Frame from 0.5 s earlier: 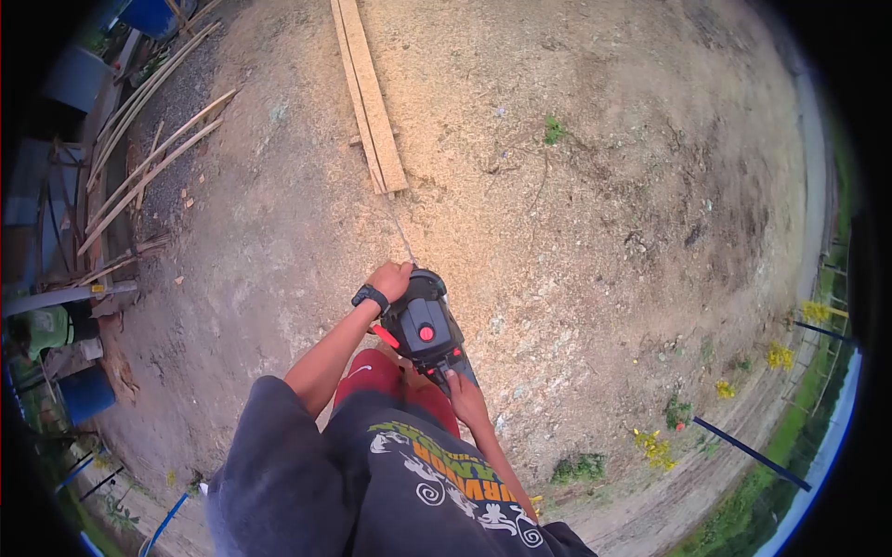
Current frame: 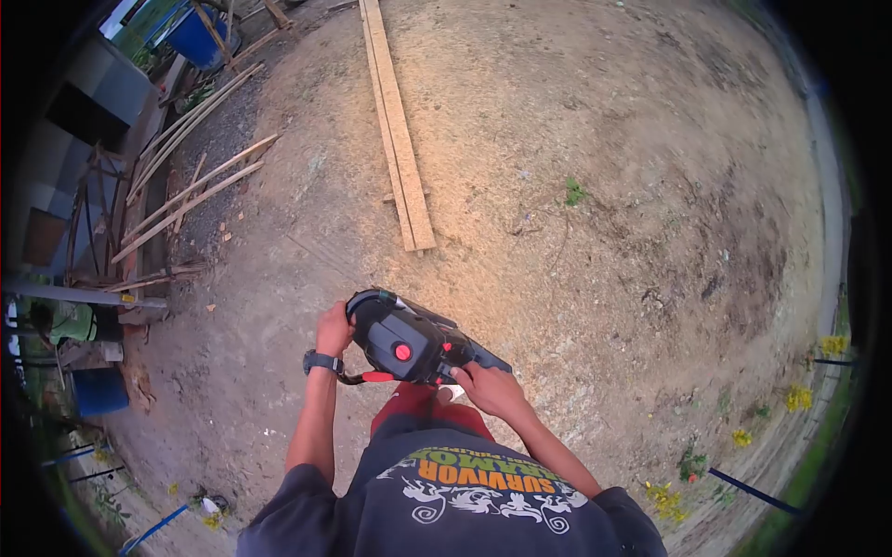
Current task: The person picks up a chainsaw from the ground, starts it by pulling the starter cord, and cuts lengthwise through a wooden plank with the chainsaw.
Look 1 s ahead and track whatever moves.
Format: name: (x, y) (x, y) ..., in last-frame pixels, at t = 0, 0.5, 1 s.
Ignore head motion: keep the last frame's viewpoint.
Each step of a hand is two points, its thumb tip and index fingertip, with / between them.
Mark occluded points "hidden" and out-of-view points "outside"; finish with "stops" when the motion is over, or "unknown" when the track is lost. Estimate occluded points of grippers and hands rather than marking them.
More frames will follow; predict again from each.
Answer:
black and red chainsaw: (404, 343) (319, 299) (305, 302)
left hand: (353, 316)/(349, 316) (257, 292)/(269, 306) (246, 310)/(259, 320)
right hand: (458, 370)/(472, 378) (359, 297)/(384, 310) (341, 287)/(369, 296)

